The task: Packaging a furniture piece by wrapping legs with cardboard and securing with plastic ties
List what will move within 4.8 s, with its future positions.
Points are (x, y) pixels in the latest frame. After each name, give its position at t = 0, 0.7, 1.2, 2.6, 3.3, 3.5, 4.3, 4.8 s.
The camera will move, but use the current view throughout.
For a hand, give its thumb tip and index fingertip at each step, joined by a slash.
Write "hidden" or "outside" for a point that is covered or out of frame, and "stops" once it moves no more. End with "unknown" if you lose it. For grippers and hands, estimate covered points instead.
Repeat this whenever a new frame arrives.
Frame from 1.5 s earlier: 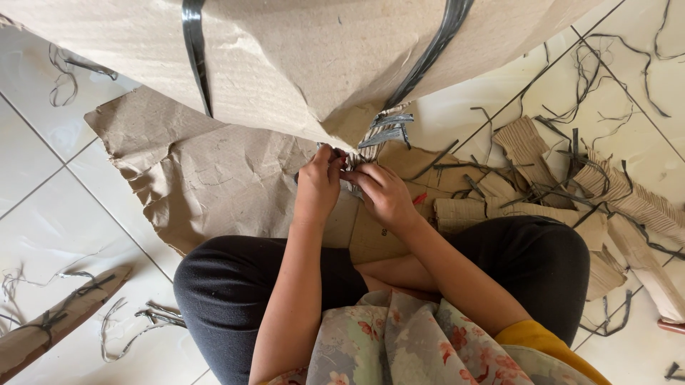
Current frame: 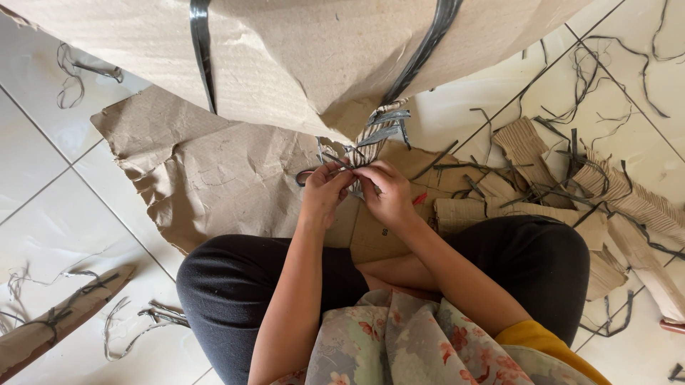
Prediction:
left hand: (351, 173)/(346, 164) (356, 177)/(344, 162) (353, 176)/(342, 161) (349, 179)/(342, 167) (342, 180)/(330, 178) (334, 180)/(322, 180) (346, 183)/(337, 180) (345, 179)/(336, 179)

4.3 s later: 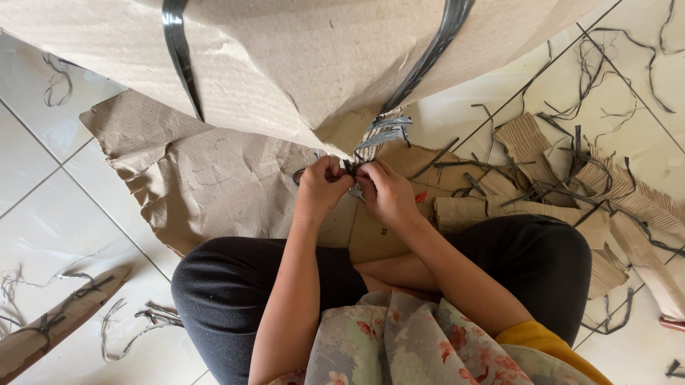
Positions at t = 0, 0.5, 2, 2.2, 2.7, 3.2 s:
left hand: (346, 181)/(336, 178) (345, 177)/(335, 177) (337, 167)/(330, 172) stops

